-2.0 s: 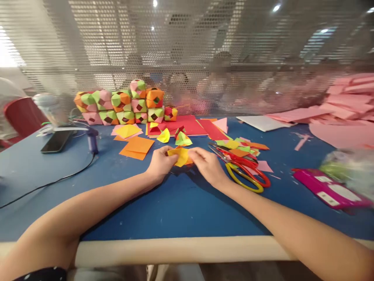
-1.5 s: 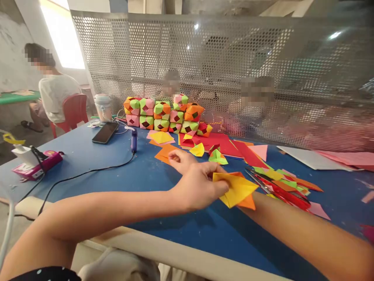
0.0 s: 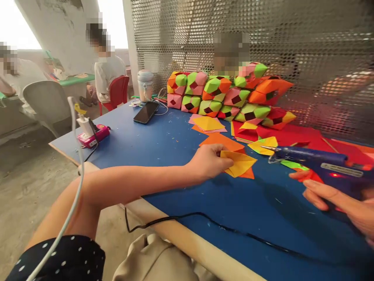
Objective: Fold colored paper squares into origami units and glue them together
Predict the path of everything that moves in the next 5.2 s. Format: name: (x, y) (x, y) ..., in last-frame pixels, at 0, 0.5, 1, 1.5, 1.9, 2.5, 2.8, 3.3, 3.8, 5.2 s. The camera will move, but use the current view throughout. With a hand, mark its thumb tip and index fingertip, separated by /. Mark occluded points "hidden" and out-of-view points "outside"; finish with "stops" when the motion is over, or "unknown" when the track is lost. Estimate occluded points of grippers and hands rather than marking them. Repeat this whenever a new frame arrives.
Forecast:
yellow and orange folded paper unit: (238, 164) (248, 165) (248, 164) (247, 165) (248, 166) (249, 166) (250, 164) (251, 168) (250, 168) (249, 164)
blue hot glue gun: hidden (315, 182) (303, 181) (299, 182) (302, 183) (312, 184) (323, 182) (311, 185) (306, 186) (332, 172)
left hand: (229, 163)/(228, 161) (251, 167)/(250, 163) (249, 168)/(255, 167) (249, 169)/(254, 168) (248, 169)/(256, 168) (248, 169)/(256, 168) (256, 168)/(258, 164) (253, 171)/(257, 169) (253, 171)/(257, 170) (254, 168)/(254, 165)

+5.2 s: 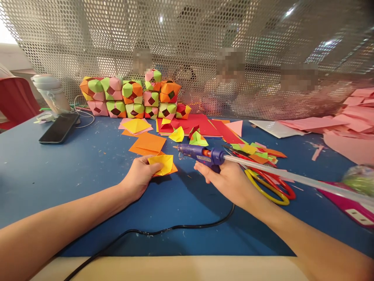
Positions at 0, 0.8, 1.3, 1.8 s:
yellow and orange folded paper unit: (163, 165) (176, 181) (182, 187) (183, 187)
left hand: (166, 167)/(167, 164) (179, 179)/(174, 176) (182, 178)/(180, 179) (180, 176)/(180, 181)
right hand: (197, 164)/(198, 168) (191, 181)/(194, 179) (184, 180)/(188, 183) (184, 178)/(185, 178)

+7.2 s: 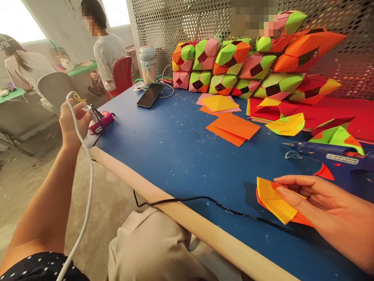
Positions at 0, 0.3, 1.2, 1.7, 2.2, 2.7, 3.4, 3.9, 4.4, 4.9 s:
yellow and orange folded paper unit: (278, 200) (277, 200) (277, 196) (290, 190) (291, 173) (286, 178) (268, 158) (264, 158) (266, 163) (266, 163)
blue hot glue gun: (336, 158) (336, 158) (336, 158) (336, 158) (336, 158) (336, 158) (348, 149) outside (350, 180) (347, 180)

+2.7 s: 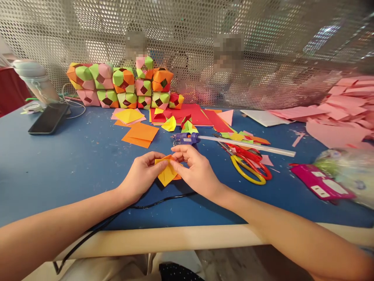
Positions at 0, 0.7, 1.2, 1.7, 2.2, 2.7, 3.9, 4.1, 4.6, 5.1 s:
yellow and orange folded paper unit: (167, 171) (158, 160) (157, 160) (159, 163) stops
blue hot glue gun: (186, 140) (188, 141) (196, 147) (186, 160) (186, 161) (188, 161) (190, 161) (188, 162) (186, 162) (190, 160)
left hand: (169, 162)/(168, 163) (160, 152)/(159, 155) (157, 153)/(158, 156) (158, 155)/(159, 159) (158, 156)/(160, 160) (157, 155)/(159, 158) (159, 155)/(160, 158) stops
right hand: (172, 162)/(171, 151) (192, 149)/(192, 145) (186, 155)/(189, 162) (180, 167)/(188, 169) (180, 168)/(188, 170) (182, 167)/(191, 170) stops

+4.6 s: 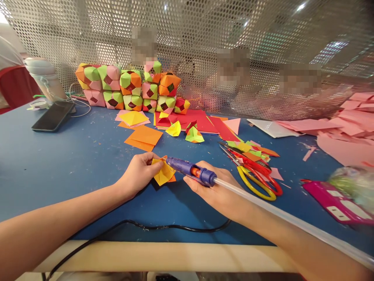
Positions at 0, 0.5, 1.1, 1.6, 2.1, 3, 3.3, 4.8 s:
yellow and orange folded paper unit: (164, 172) (164, 170) (163, 167) (172, 176) (178, 185) (178, 186) (179, 189) (181, 184)
blue hot glue gun: (192, 170) (196, 169) (197, 149) stops
left hand: (165, 163)/(165, 166) (165, 162)/(164, 166) (165, 159)/(162, 162) (171, 166)/(169, 171) (178, 173)/(177, 179) (175, 172)/(176, 177) (178, 175)/(178, 178) (180, 176)/(182, 176)
right hand: (188, 177)/(196, 179) (190, 175)/(198, 179) (193, 153)/(192, 155) (200, 178)/(204, 183) (182, 175)/(184, 173) (183, 176)/(182, 175) (181, 178)/(183, 169) (185, 176)/(183, 168)

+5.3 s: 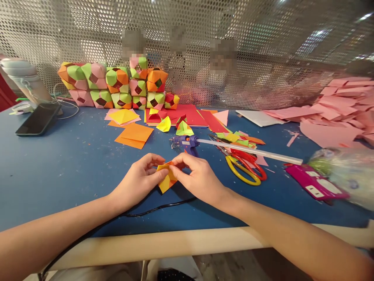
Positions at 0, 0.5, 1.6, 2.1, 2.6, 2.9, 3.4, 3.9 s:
yellow and orange folded paper unit: (167, 176) (155, 164) (152, 164) (152, 164) (152, 164) (152, 164) (152, 164) (150, 161)
blue hot glue gun: (186, 144) (186, 144) (179, 162) (180, 163) (179, 163) (179, 163) (182, 159) (188, 144)
left hand: (168, 169)/(167, 166) (155, 156)/(156, 160) (152, 155)/(152, 161) (152, 157)/(148, 165) (151, 157)/(146, 167) (151, 158)/(147, 166) (151, 157)/(150, 163) (151, 154)/(149, 157)
right hand: (172, 167)/(172, 170) (180, 166)/(184, 173) (175, 169)/(182, 171) (176, 169)/(182, 170) (176, 170)/(182, 171) (176, 170)/(183, 172) (178, 169)/(186, 170) (184, 151)/(182, 152)

